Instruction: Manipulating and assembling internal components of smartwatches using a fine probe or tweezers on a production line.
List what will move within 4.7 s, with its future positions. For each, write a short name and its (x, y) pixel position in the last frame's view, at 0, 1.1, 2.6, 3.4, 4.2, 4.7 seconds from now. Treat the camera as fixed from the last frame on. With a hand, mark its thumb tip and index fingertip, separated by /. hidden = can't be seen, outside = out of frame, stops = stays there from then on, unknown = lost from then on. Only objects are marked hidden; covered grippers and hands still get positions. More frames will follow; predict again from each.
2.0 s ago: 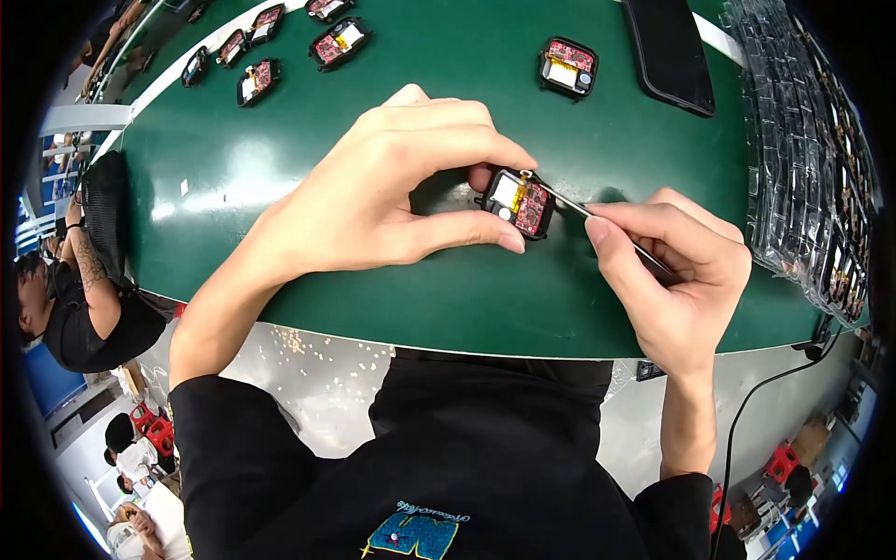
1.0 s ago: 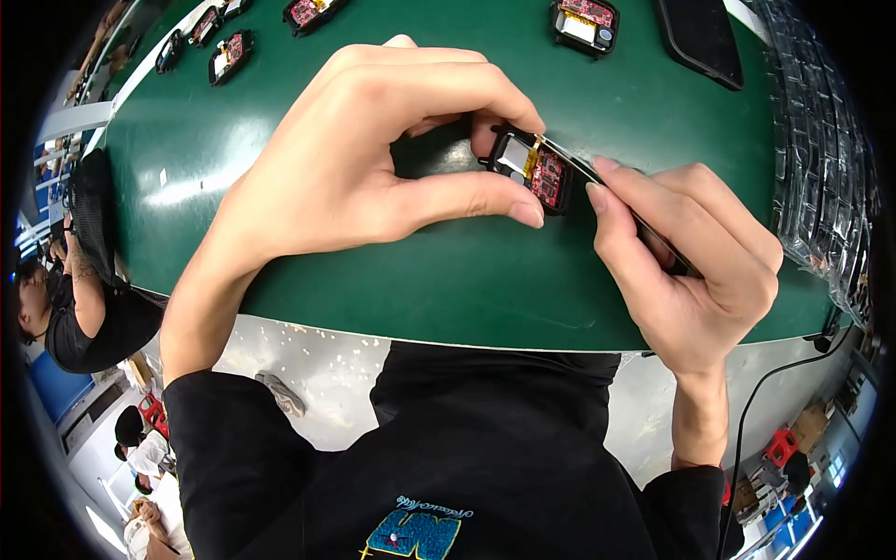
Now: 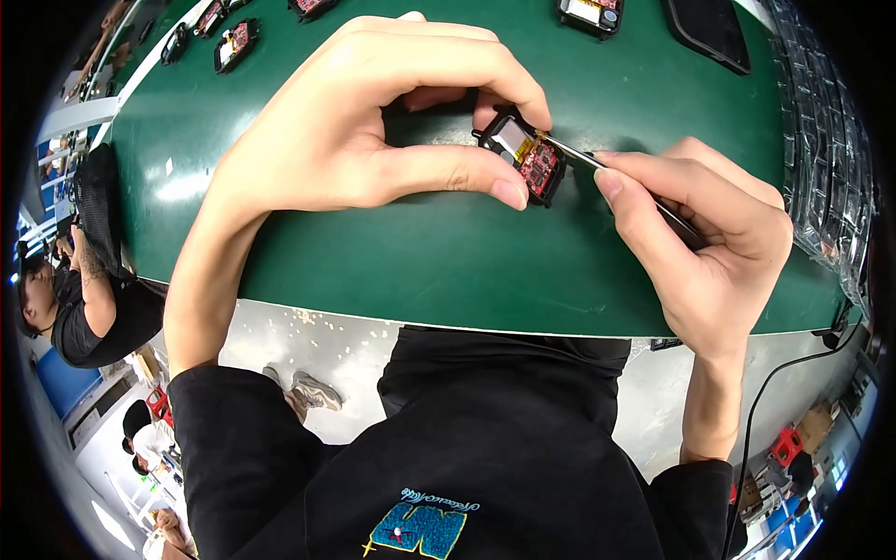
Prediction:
metal tweezers: (616, 182) (610, 189) (671, 175) (642, 201) (617, 213) (622, 205)
open smartwatch case with red board: (524, 155) (519, 153) (593, 27) stops
open smartwatch case with red board: hidden hidden outside (525, 188) (528, 197) (530, 187)
left hand: (490, 213)/(532, 123) (488, 210)/(533, 119) outside (499, 242)/(529, 142) (489, 258)/(524, 146) (498, 255)/(520, 134)
right hand: (613, 185)/(605, 159) (604, 186)/(600, 162) (654, 173)/(662, 146) (633, 199)/(636, 170) (616, 213)/(610, 192) (621, 209)/(616, 180)

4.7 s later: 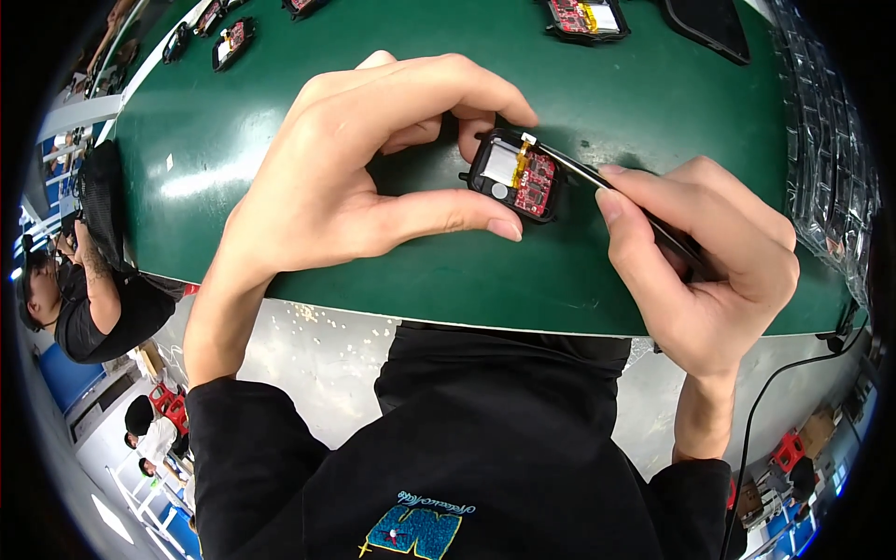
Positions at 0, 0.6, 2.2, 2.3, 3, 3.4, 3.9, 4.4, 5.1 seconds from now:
metal tweezers: (619, 197) (600, 188) (636, 192) (643, 191) (613, 209) (625, 189) (634, 176) (636, 183) (581, 211)
open smartwatch case with red board: (517, 175) (515, 174) (505, 189) (505, 188) (585, 94) stops
open smartwatch case with red board: hidden hidden hidden hidden hidden outside (393, 127) (411, 120) (484, 202)
left hand: (490, 249)/(513, 125) (490, 244)/(511, 129) (483, 239)/(527, 138) (480, 237)/(524, 142) outside outside (401, 192)/(374, 56) (406, 171)/(385, 94) (456, 251)/(469, 161)
right hand: (618, 202)/(612, 172) (615, 196)/(606, 163) (634, 195)/(631, 171) (636, 193)/(633, 169) (606, 199)/(605, 176) (614, 183)/(617, 160) (625, 175)/(627, 153) (629, 182)/(630, 159) (572, 210)/(566, 194)

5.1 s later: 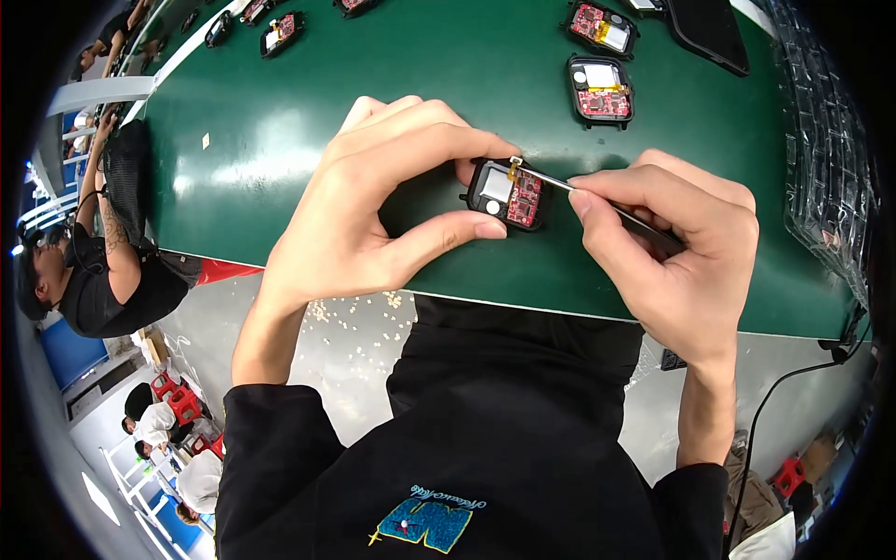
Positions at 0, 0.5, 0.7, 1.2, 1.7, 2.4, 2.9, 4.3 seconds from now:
metal tweezers: (595, 203) (589, 204) (588, 201) (587, 204) (584, 207) (575, 208) (633, 214) (641, 167)
open smartwatch case with red board: (508, 193) (512, 191) (503, 194) (494, 199) (495, 202) (494, 194) (507, 210) (533, 136)
left hand: (481, 237)/(497, 155) (484, 242)/(497, 155) (481, 249)/(492, 158) (477, 255)/(495, 162) (472, 258)/(487, 169) (473, 252)/(488, 163) (494, 244)/(517, 177) (216, 0)/(199, 2)
right hand: (587, 202)/(582, 186) (588, 204)/(578, 175) (589, 203)/(577, 180) (586, 209)/(573, 190) (586, 212)/(573, 195) (584, 212)/(570, 195) (616, 209)/(620, 183) (639, 179)/(641, 155)

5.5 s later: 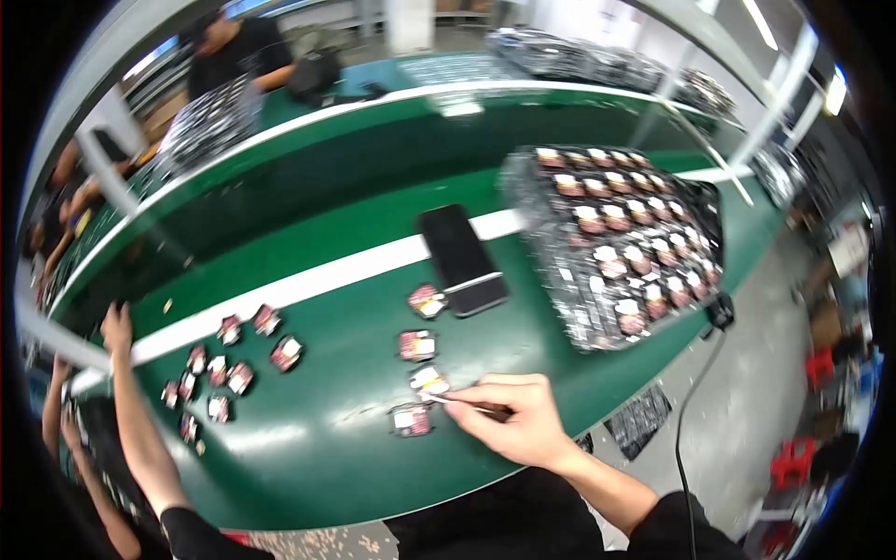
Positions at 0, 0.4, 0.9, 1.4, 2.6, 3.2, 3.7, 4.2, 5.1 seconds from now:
metal tweezers: (469, 405) (448, 407) (549, 483) (542, 443) hidden hidden hidden hidden (589, 145)
black plastic compartment tray: hidden (590, 419) (590, 419) (558, 408) hidden hidden hidden (797, 376) (631, 227)
left hand: (129, 295)/(120, 290) (141, 316)/(139, 302) (242, 457)/(226, 435) (588, 430)/(628, 381) (645, 399)/(663, 374) (651, 397)/(668, 376) (652, 402)/(682, 370) (465, 392)/(452, 304) (471, 418)/(437, 341)
right hand: (455, 407)/(448, 390) (444, 410)/(435, 393) (563, 487)/(550, 489) (545, 448)/(543, 458) (567, 278)/(566, 277) (606, 318)/(608, 316) (694, 351)/(698, 346) (826, 348)/(840, 329) (568, 151)/(571, 139)

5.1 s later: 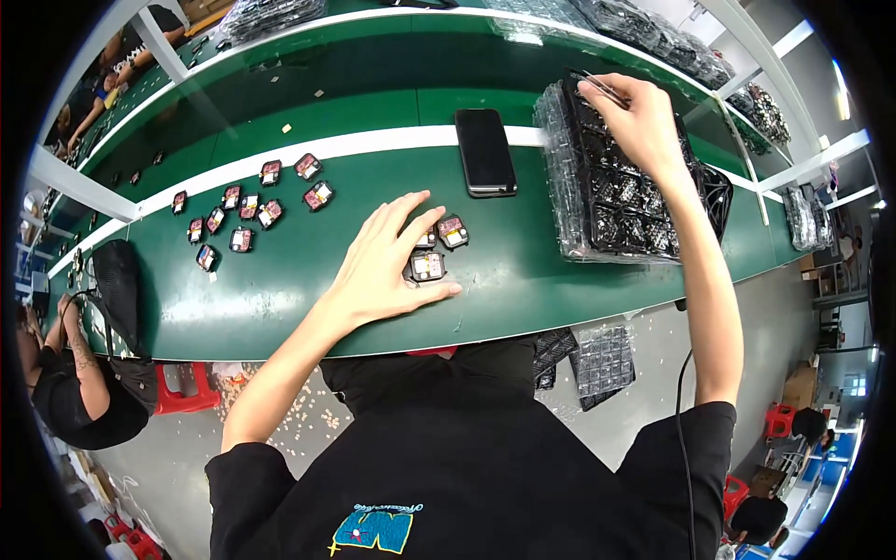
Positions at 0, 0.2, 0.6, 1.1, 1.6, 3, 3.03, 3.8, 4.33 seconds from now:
metal tweezers: (605, 91) (688, 157) (708, 407) (637, 381) (501, 329) (669, 128) (677, 128) (710, 195) (462, 273)
open smartwatch case with red board: (424, 238) (424, 238) (424, 238) (424, 238) (424, 238) (623, 123) (623, 121) (639, 130) hidden
open smartwatch case with red board: (452, 231) (452, 231) (451, 234) (651, 159) (658, 157) (658, 157) (658, 157) (658, 157) hidden
open smartwatch case with red board: (427, 266) (427, 266) (427, 266) (427, 266) (427, 266) (655, 134) (651, 133) (656, 136) hidden
open smartwatch case with red board: (419, 268) (419, 268) (419, 268) (419, 268) (419, 268) (606, 119) (604, 116) (612, 117) hidden
left hand: (456, 285)/(443, 213) (448, 295)/(423, 218) (460, 257)/(454, 221) (655, 186)/(640, 148) (433, 246)/(417, 207) (611, 149)/(625, 120) (618, 143)/(631, 118) (564, 92)/(599, 76) (230, 142)/(208, 128)
right hand: (585, 90)/(592, 83) (667, 150)/(660, 134) (705, 383)/(696, 380) (563, 360)/(560, 364) (483, 300)/(491, 288) (670, 129)/(687, 149) (673, 129)/(688, 151) (689, 182)/(686, 185) (439, 281)/(442, 261)

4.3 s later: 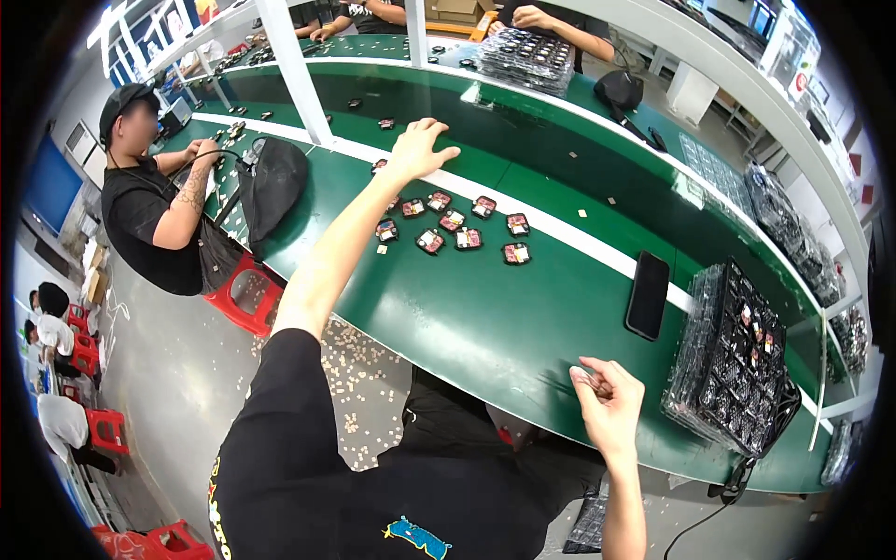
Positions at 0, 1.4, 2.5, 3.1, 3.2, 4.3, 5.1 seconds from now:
metal tweezers: (594, 381) hidden hidden (600, 335) (599, 334) (587, 350) (584, 346)
open smartwatch case with red board: hidden hidden (394, 149) (560, 327) (561, 326) (556, 332) (552, 332)
left hand: (459, 155)/(445, 129) (387, 111)/(355, 106) (405, 150)/(388, 146) (542, 342)/(570, 316) (542, 341)/(570, 313) (538, 350)/(562, 318) (534, 346)/(553, 313)
right hand: (574, 377)/(584, 363) (583, 365)/(588, 364) (588, 362)/(590, 363) (603, 345)/(596, 346) (601, 343)/(596, 344) (584, 350)/(583, 340) (580, 349)/(581, 333)

